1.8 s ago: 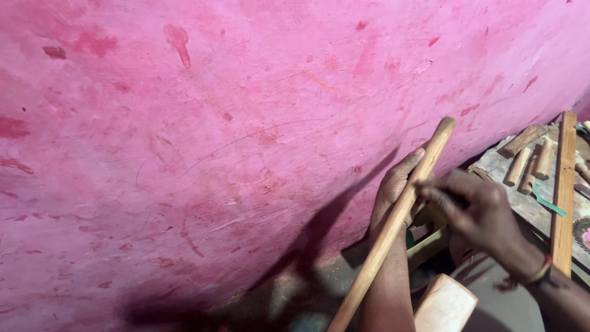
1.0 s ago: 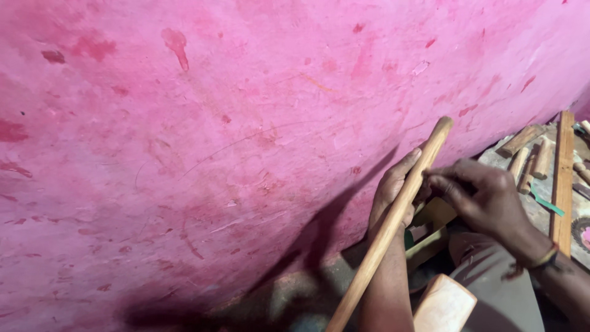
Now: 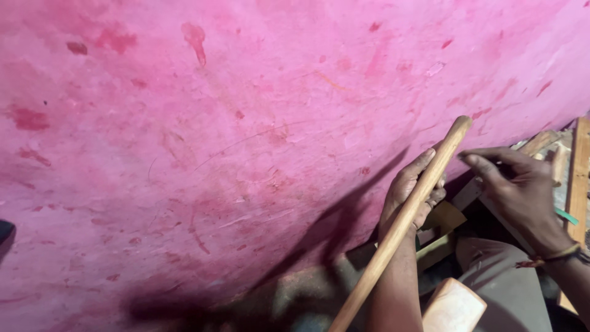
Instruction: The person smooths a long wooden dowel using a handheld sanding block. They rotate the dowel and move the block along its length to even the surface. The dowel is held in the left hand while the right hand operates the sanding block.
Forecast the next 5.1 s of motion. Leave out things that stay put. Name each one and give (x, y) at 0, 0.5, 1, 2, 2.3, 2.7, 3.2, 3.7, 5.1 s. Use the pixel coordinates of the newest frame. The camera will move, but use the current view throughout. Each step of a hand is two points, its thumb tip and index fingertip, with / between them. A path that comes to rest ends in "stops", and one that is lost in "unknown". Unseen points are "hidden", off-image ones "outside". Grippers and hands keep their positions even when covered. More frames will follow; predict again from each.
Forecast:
small dark sanding piece: (462, 156) (439, 171) (436, 178) (453, 157) (456, 154) (460, 150) (453, 165) (450, 171) (475, 145)
left hand: (430, 150)/(445, 148) (428, 151)/(441, 160) (430, 155)/(443, 156) (435, 155)/(447, 162) (434, 152)/(447, 158) (434, 152)/(449, 159) (435, 154)/(450, 154) (440, 152)/(454, 153) (445, 160)/(460, 162)
right hand: (470, 161)/(467, 153) (451, 177)/(446, 169) (447, 188)/(443, 176) (461, 165)/(459, 158) (463, 162)/(461, 153) (468, 158)/(466, 148) (461, 171)/(456, 161) (463, 183)/(457, 171) (481, 153)/(479, 143)

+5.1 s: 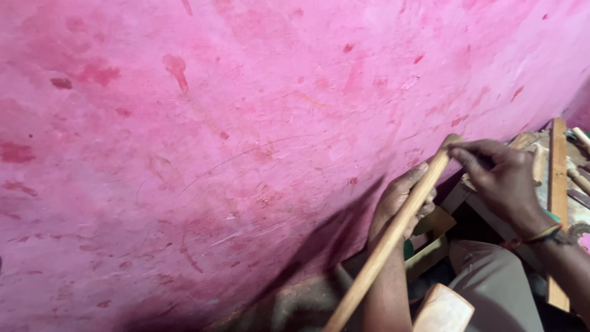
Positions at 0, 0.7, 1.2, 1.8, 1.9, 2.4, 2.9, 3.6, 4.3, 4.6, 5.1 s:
small dark sanding piece: (449, 148) (450, 147) (452, 143) (449, 149) (460, 136) (452, 138) (438, 155) (430, 172) (427, 177) (410, 200) (418, 194)
left hand: (422, 165)/(438, 166) (421, 162)/(436, 168) (417, 162)/(435, 162) (423, 158)/(439, 160) (426, 159)/(444, 155) (422, 158)/(439, 156) (419, 158)/(433, 163) stops
right hand: (455, 156)/(453, 146) (455, 155)/(453, 148) (457, 152)/(455, 142) (457, 155)/(453, 148) (465, 141)/(464, 132) (459, 144)/(457, 136) (445, 166)/(440, 158) (438, 180)/(432, 173) (434, 186)/(430, 178) (427, 209)/(418, 196) (425, 202)/(419, 198)

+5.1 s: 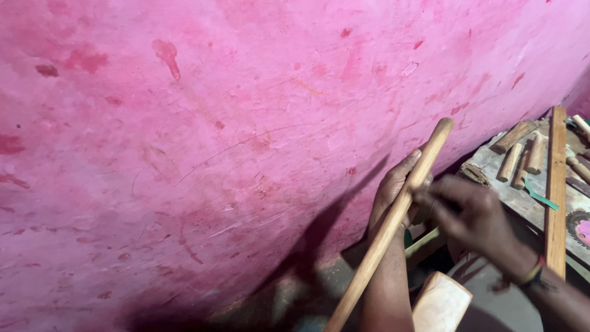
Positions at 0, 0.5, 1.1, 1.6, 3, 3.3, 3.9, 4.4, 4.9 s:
small dark sanding piece: (414, 191) (415, 185) (408, 198) (416, 187) (421, 177) (413, 185) (411, 186) (399, 216) (392, 218)
left hand: (413, 153)/(427, 157) (415, 151)/(426, 161) (409, 154)/(424, 151) (415, 151)/(429, 152) (411, 153)/(424, 160) (411, 151)/(425, 157) (412, 153)/(424, 158) (415, 151)/(425, 143) (410, 148)/(423, 146)
right hand: (421, 198)/(415, 194) (423, 196)/(417, 183) (419, 210)/(410, 200) (425, 198)/(418, 187) (431, 187)/(425, 176) (423, 197)/(416, 188) (421, 195)/(415, 187) (412, 220)/(402, 209) (401, 227)/(394, 216)

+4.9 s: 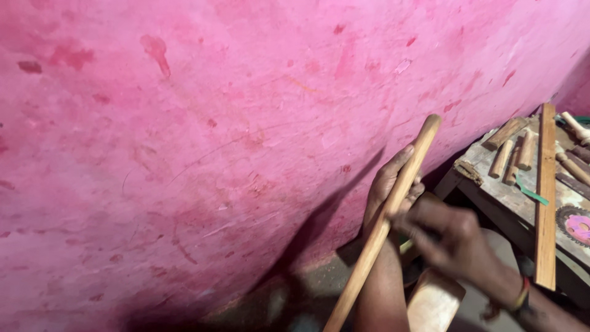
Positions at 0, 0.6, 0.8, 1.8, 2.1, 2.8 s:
small dark sanding piece: (390, 218) (413, 172) (387, 208) (414, 171) (398, 194) (416, 165)
left hand: (407, 150)/(420, 147) (404, 154)/(416, 161) (401, 149)/(419, 155) (412, 154)/(436, 155) (406, 150)/(433, 149) (411, 154)/(429, 164)
right hand: (399, 226)/(392, 216) (420, 182)/(415, 170) (402, 221)/(394, 206) (420, 179)/(415, 171) (410, 205)/(403, 195) (427, 175)/(422, 167)

